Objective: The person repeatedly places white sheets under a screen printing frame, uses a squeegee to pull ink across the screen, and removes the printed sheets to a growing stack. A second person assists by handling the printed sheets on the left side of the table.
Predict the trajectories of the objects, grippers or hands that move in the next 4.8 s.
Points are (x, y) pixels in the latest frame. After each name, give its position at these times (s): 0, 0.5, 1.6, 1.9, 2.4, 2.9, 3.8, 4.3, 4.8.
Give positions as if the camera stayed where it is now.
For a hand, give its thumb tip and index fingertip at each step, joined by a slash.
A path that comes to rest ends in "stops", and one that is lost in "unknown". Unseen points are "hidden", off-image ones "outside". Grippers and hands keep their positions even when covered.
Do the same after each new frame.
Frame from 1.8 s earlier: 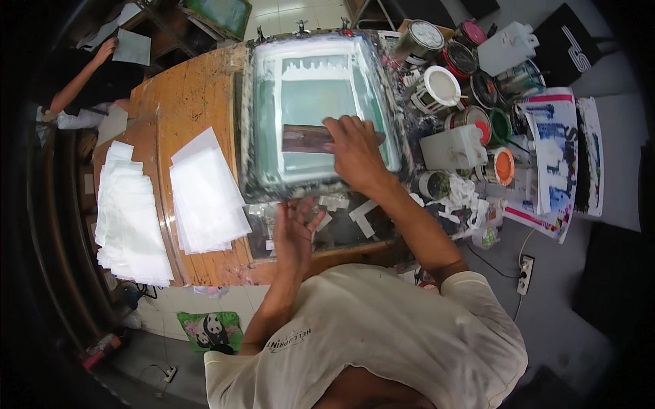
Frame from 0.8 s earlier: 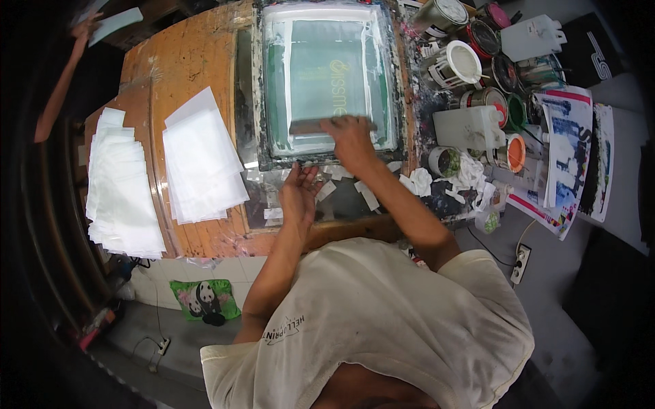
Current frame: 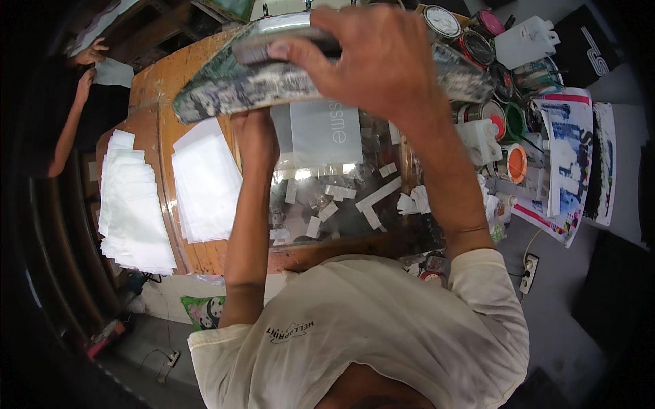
screen printing frame: (312, 66) (296, 9) (265, 14) (267, 13) (302, 39) (321, 105) (323, 105) (321, 89) (299, 5)
wooden squeegee: (312, 46) hidden hidden hidden hidden (328, 147) (321, 66) (330, 120) hidden
white sheet: (325, 131) (289, 106) (203, 113) (203, 113) (203, 113) hidden hidden hidden hidden
white sheet: (208, 174) (208, 174) (360, 102) (357, 111) (355, 165) hidden hidden hidden (323, 93)
left hand: (266, 96)/(266, 83) (241, 98)/(241, 97) (338, 144)/(328, 123) (332, 155)/(319, 136) (323, 159)/(307, 137) (289, 183)/(298, 187) (292, 186)/(300, 190) (280, 178)/(275, 177) (289, 87)/(285, 82)
right hand: (279, 58)/(327, 39) outside outside outside (253, 23)/(286, 1) (334, 151)/(318, 129) (324, 69)/(309, 53) (304, 142)/(304, 92) outside

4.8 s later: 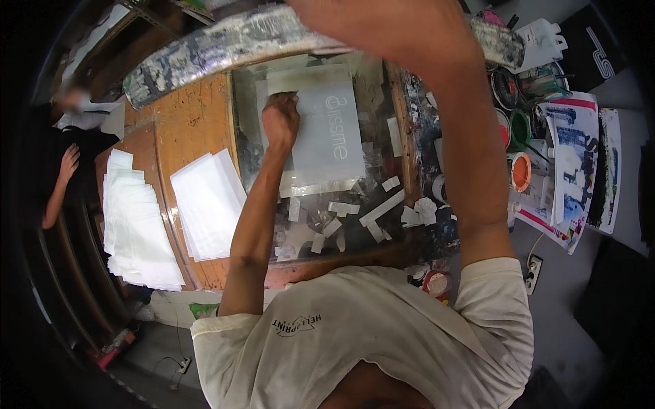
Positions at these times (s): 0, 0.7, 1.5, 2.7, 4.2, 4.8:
screen printing frame: (297, 29) (321, 34) (257, 34) (325, 116) (304, 51) (270, 25)
white sheet: (327, 133) (128, 197) (128, 197) hidden hidden hidden
white sheet: (209, 202) (230, 215) (350, 141) hidden (324, 134) (164, 156)
left hand: (291, 98)/(287, 93) (271, 202)/(257, 185) (336, 167)/(329, 145) (300, 209)/(309, 210) (287, 100)/(286, 93) (146, 184)/(132, 191)
right hand: outside outside outside (326, 73)/(313, 65) (266, 0)/(329, 2) outside

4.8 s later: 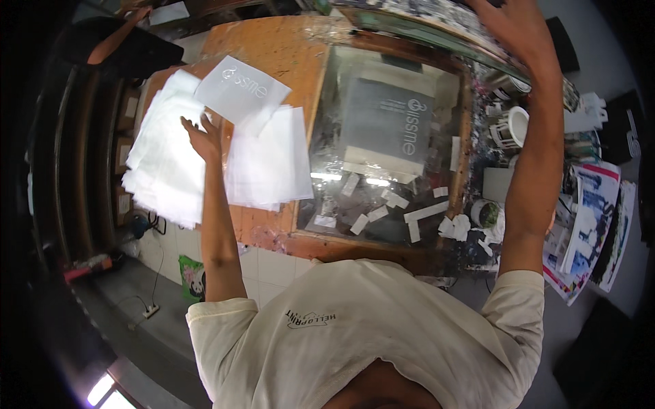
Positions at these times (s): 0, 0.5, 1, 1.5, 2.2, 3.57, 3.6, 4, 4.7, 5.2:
screen printing frame: (430, 20) (445, 46) (445, 25) (449, 49) (406, 114) (437, 86) (433, 79) (452, 32) (460, 34) (431, 20)
wooden squeegee: hidden hidden hidden hidden (397, 155) (457, 81) (459, 69) hidden hidden hidden
white sheet: (281, 153) (376, 120) (397, 122) (409, 128) hidden (457, 142) (457, 142) (412, 125) (226, 101) (226, 101)
white sheet: hidden hidden hidden hidden hidden hidden hidden (363, 116) (319, 143) (418, 118)
left hand: (205, 116)/(185, 118) (401, 141)/(397, 120) (396, 160)/(391, 138) (400, 162)/(396, 139) (352, 176)/(359, 186) (363, 105)/(367, 95) (362, 89)/(367, 80) (373, 93)/(372, 89) (327, 167)/(319, 146) (402, 153)/(396, 131)
right hand: outside/(486, 11) outside/(478, 14) outside (452, 19)/(466, 28) (402, 163)/(391, 137) (434, 81)/(456, 63) (440, 64)/(460, 52) outside/(466, 0) outside outside/(474, 6)

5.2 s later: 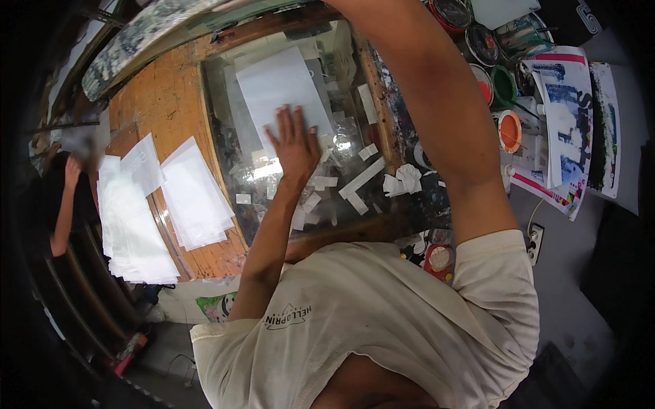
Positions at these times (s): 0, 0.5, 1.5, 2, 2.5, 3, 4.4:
screen printing frame: (184, 20) (178, 32) (281, 84) (292, 87) (292, 93) (295, 94) (224, 16)
wooden squeegee: hidden hidden (284, 111) (288, 32) (298, 97) (305, 155) hidden
white sheet: (283, 99) (294, 101) (125, 144) stops
left hand: (313, 129)/(297, 109) (313, 147)/(300, 124) (289, 178)/(265, 153) (278, 183)/(288, 183) (277, 184)/(287, 185) (277, 182)/(284, 181) (235, 205)/(219, 191)
right hand: outside outside (256, 117)/(265, 76) (295, 36)/(281, 30) (307, 105)/(291, 98) (315, 163)/(298, 150) outside

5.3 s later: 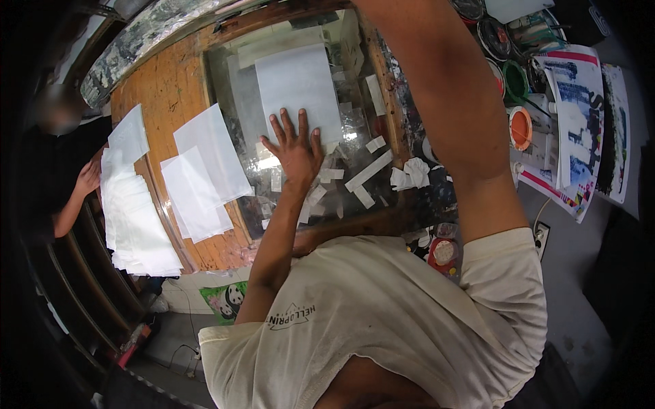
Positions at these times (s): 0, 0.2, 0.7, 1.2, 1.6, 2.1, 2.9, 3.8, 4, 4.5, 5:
screen printing frame: (169, 26) (171, 25) (173, 35) (298, 82) (301, 78) (300, 79) (270, 56) outside (232, 2) (188, 1) (171, 27)
wooden squeegee: hidden hidden hidden (306, 130) (307, 126) (291, 44) (256, 60) hidden hidden hidden hidden
white sheet: (297, 96) (298, 93) (300, 97) hidden hidden hidden (142, 143) stops
white sheet: (216, 149) (216, 149) (216, 149) (216, 149) (216, 149) (216, 149) (216, 149) (216, 149) (238, 119) (297, 83) (300, 92)
left hand: (316, 131)/(302, 112) (317, 127)/(303, 108) (322, 133)/(310, 113) (267, 181)/(279, 170) (275, 167)/(291, 170) (278, 170)/(290, 170) (233, 128)/(227, 124) (211, 187)/(196, 176) (275, 144)/(262, 125) (313, 120)/(296, 99) (313, 138)/(300, 115)
right hand: outside outside outside (297, 137)/(290, 113) (316, 129)/(289, 110) (295, 43)/(275, 31) (220, 80)/(237, 28) outside outside outside outside

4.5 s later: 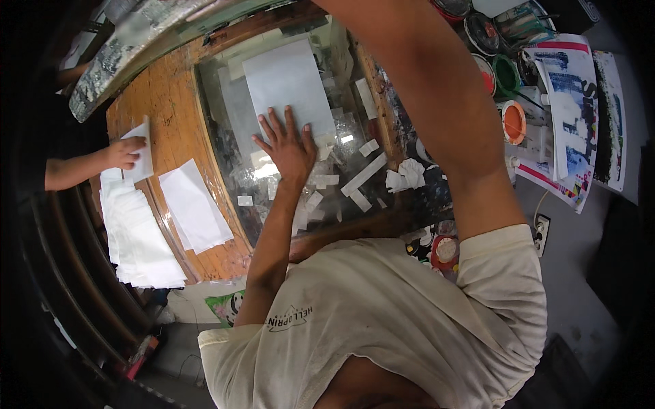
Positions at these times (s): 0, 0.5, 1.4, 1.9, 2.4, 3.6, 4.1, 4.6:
screen printing frame: (169, 26) (156, 51) (286, 88) (288, 91) (290, 94) (171, 43) (201, 32) (161, 48)
wooden squeegee: hidden hidden (279, 61) (282, 54) (306, 161) hidden hidden hidden
white sheet: (288, 92) (291, 102) hidden hidden hidden (228, 119) (141, 172) (141, 172)
white sheet: (195, 206) (195, 206) (195, 206) (195, 206) (195, 206) (195, 206) (219, 174) (286, 95)
left hand: (306, 127)/(287, 108) (307, 146)/(292, 123) (273, 186)/(283, 184) (276, 185)/(289, 185) (276, 181)/(285, 183) (180, 130)/(180, 129) (250, 198)/(236, 182) (313, 125)/(299, 106)
right hand: outside outside (285, 67)/(269, 59) (288, 59)/(275, 55) (317, 169)/(299, 159) outside outside (140, 4)/outside

